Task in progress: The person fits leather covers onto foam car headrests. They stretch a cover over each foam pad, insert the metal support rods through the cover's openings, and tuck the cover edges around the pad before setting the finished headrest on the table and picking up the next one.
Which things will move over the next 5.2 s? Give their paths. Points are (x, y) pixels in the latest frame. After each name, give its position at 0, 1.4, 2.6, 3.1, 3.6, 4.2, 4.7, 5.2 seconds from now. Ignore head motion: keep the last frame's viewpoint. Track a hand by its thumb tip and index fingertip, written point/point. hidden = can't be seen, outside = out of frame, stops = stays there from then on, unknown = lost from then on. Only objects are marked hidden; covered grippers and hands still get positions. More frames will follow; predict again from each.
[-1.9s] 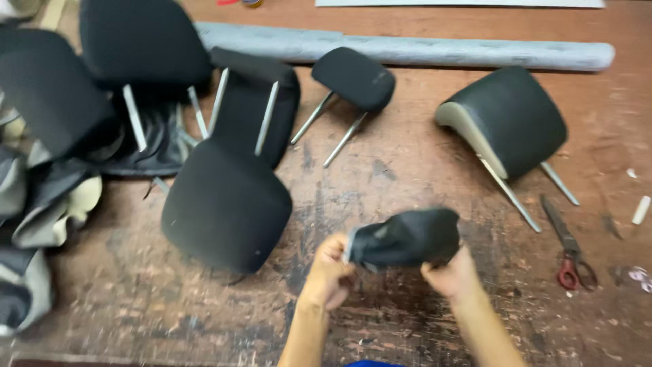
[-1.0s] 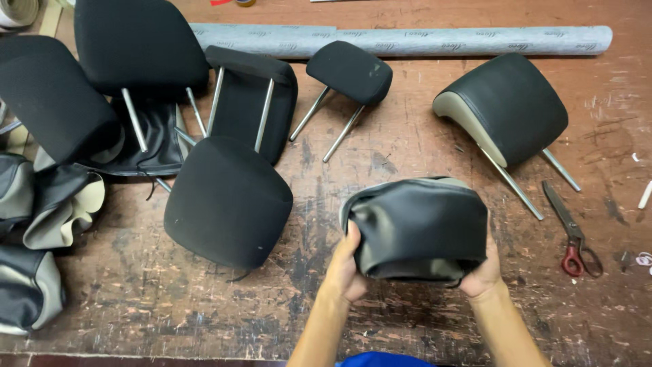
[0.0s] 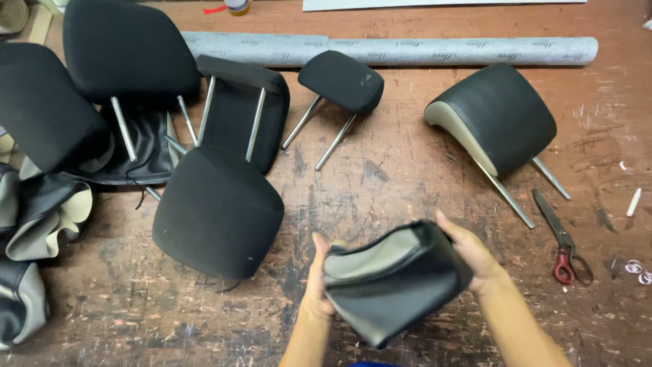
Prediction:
black and grey leather headrest cover: (395, 280) (315, 282) (371, 235) (386, 231) (369, 235) (351, 232) (359, 221) (363, 220)
small black foam headrest with metal rods: (341, 83) (406, 152) (448, 272) (450, 271) (472, 252) (387, 244) (390, 250) (392, 243)
left hand: (316, 233)/(346, 240) (277, 326)/(301, 285) (347, 259)/(384, 246) (391, 203)/(400, 179) (354, 200)/(347, 180) (377, 208)/(364, 197) (344, 247)/(329, 240) (358, 240)/(349, 251)
right hand: (439, 211)/(421, 227) (465, 138)/(440, 130) (500, 233)/(482, 233) (446, 340)/(449, 312) (475, 299)/(475, 289) (391, 279)/(404, 278) (389, 289)/(402, 269) (375, 288)/(395, 258)

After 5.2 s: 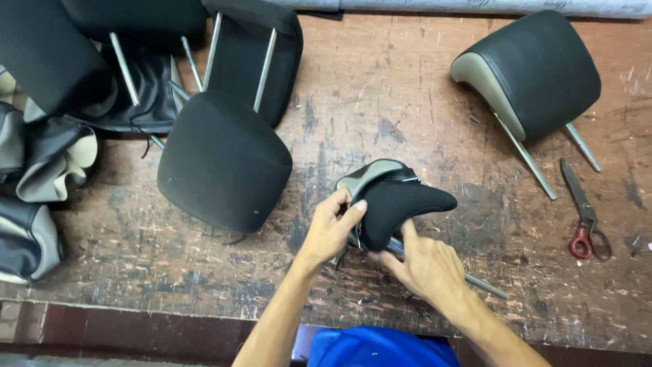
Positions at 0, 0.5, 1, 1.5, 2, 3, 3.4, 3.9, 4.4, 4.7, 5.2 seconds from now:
black and grey leather headrest cover: (371, 183) (392, 167) (384, 188) (393, 185) (421, 179) (455, 195) (398, 261) (444, 344) (443, 356) (446, 343) (414, 311)
small black foam headrest with metal rods: (399, 209) (408, 199) (418, 193) (421, 199) (418, 185) (454, 197) (397, 263) (444, 344) (443, 356) (446, 343) (414, 311)
left hand: (364, 204)/(353, 215) (379, 174)/(367, 182) (356, 215)/(346, 202) (419, 214)/(412, 172) (433, 258)/(465, 236) (391, 225)/(407, 217) (333, 272)/(346, 263) (343, 337)/(352, 340) (339, 362)/(341, 354) (341, 365)/(356, 340) (342, 266)/(350, 234)
right hand: (378, 253)/(401, 225) (382, 246)/(400, 228) (388, 231)/(400, 216) (384, 249)/(397, 245) (377, 239)/(380, 220) (377, 222)/(381, 205) (499, 272)/(462, 266) (527, 298)/(499, 306) (527, 312)/(499, 322) (536, 298)/(496, 308) (486, 318)/(469, 299)

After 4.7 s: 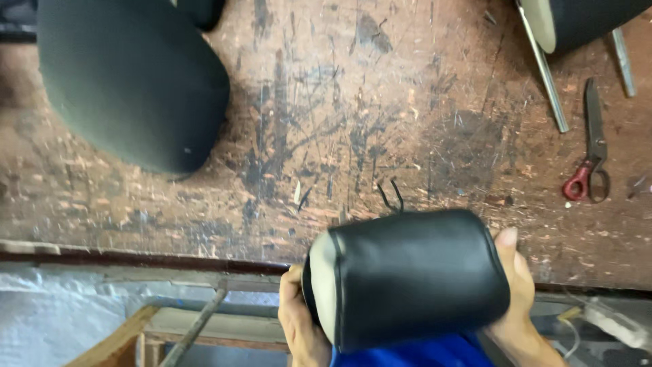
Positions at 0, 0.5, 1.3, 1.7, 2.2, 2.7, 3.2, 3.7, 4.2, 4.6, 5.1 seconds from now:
black and grey leather headrest cover: (407, 280) (372, 259) (427, 316) (447, 342) (446, 312) (387, 271) (364, 256) (377, 254) (374, 255) (383, 258) (384, 256)
small black foam headrest with metal rods: (407, 280) (372, 259) (428, 311) (448, 337) (446, 309) (387, 266) (365, 248) (380, 249) (377, 250) (383, 254) (384, 254)
left hand: (295, 302)/(317, 273) (277, 221)/(298, 174) (406, 290)/(407, 272) (445, 289)/(441, 255) (413, 277)/(409, 248) (388, 236)/(385, 223) (334, 249)/(324, 218) (331, 222)/(335, 206) (339, 230)/(334, 208) (340, 207)/(353, 213) (343, 205)/(348, 222)
right hand: (512, 238)/(467, 244) (452, 262)/(440, 236) (477, 308)/(485, 299) (463, 312)/(450, 288) (500, 260)/(489, 273) (413, 232)/(409, 222) (384, 243)/(390, 206) (361, 219)/(364, 206) (354, 223)/(346, 201) (353, 200)/(365, 209) (384, 182)/(383, 182)

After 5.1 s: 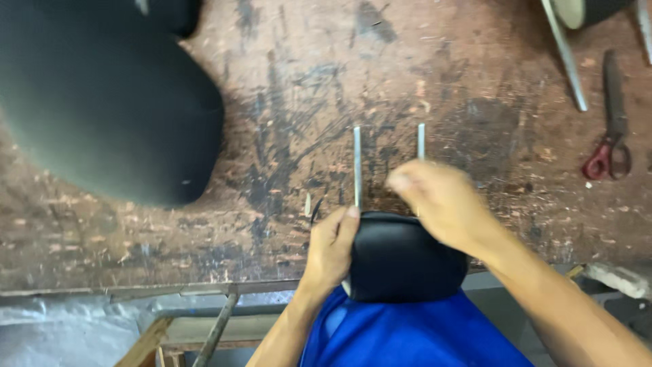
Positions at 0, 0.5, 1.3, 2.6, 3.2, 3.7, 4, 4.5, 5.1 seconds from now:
black and grey leather headrest cover: (405, 259) (412, 260) (400, 262) (377, 259) (390, 254) (384, 260) (386, 254) (409, 204) (388, 186)
small black foam headrest with metal rods: (405, 257) (412, 257) (397, 258) (377, 257) (390, 254) (384, 260) (386, 254) (411, 188) (387, 201)
left hand: (354, 209)/(361, 225) (418, 251)/(408, 213) (439, 220)/(418, 223) (413, 189)/(402, 198) (332, 226)/(334, 227) (313, 222)/(335, 230) (303, 247)/(328, 231) (346, 192)/(334, 131) (338, 175)/(340, 151)
right hand: (399, 183)/(396, 182) (449, 244)/(453, 217) (444, 226)/(440, 220) (415, 201)/(392, 216) (441, 211)/(425, 205) (406, 199)/(397, 224) (472, 210)/(425, 209) (474, 175)/(444, 132) (429, 178)/(442, 156)

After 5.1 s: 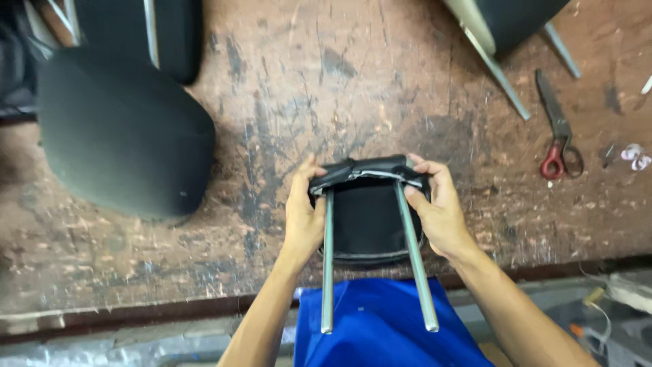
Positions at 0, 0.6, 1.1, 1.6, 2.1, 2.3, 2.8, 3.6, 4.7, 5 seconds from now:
black and grey leather headrest cover: (369, 199) (373, 213) (374, 211) (376, 217) (406, 192) (414, 184) (399, 258) (394, 291) (401, 286) (398, 279)
small black foam headrest with metal rods: (369, 212) (376, 227) (374, 226) (377, 230) (406, 195) (414, 184) (399, 258) (394, 291) (401, 286) (398, 279)
left hand: (323, 191)/(322, 169) (342, 238)/(325, 211) (342, 230)/(334, 226) (330, 248)/(325, 239) (260, 210)/(307, 148) (257, 197)/(316, 121) (339, 288)/(338, 233) (337, 226)/(341, 218) (344, 199)/(354, 221) (338, 197)/(348, 213)
right hand: (406, 190)/(414, 169) (419, 223)/(433, 200) (403, 224)/(420, 197) (424, 246)/(436, 207) (594, 214)/(497, 141) (594, 213)/(531, 92) (483, 281)/(450, 228) (419, 213)/(415, 229) (371, 189)/(375, 218) (381, 190)/(381, 219)

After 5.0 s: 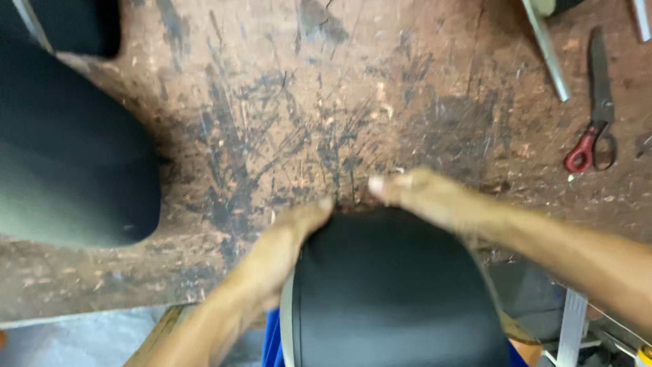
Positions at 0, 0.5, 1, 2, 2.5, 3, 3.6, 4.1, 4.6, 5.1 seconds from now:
black and grey leather headrest cover: (392, 294) (393, 320) (392, 315) (398, 193) (390, 196) (378, 94) (342, 113) (348, 114) (340, 120) (349, 106)
small black foam headrest with metal rods: (392, 294) (393, 320) (392, 315) (398, 193) (390, 196) (378, 105) (346, 126) (349, 126) (342, 135) (350, 120)
left hand: (325, 203)/(336, 213) (337, 238)/(343, 262) (330, 223)/(339, 249) (293, 250)/(260, 132) (282, 259)/(260, 128) (312, 130)/(278, 81) (317, 151)/(269, 113) (341, 152)/(332, 134) (340, 147)/(341, 145) (249, 95)/(265, 144)
right hand: (376, 185)/(374, 212) (373, 222)/(390, 244) (421, 210)/(413, 235) (555, 130)/(472, 90) (567, 134)/(455, 100) (523, 69)/(471, 19) (353, 152)/(353, 131) (388, 109)/(378, 107) (417, 102)/(401, 120) (501, 31)/(491, 58)

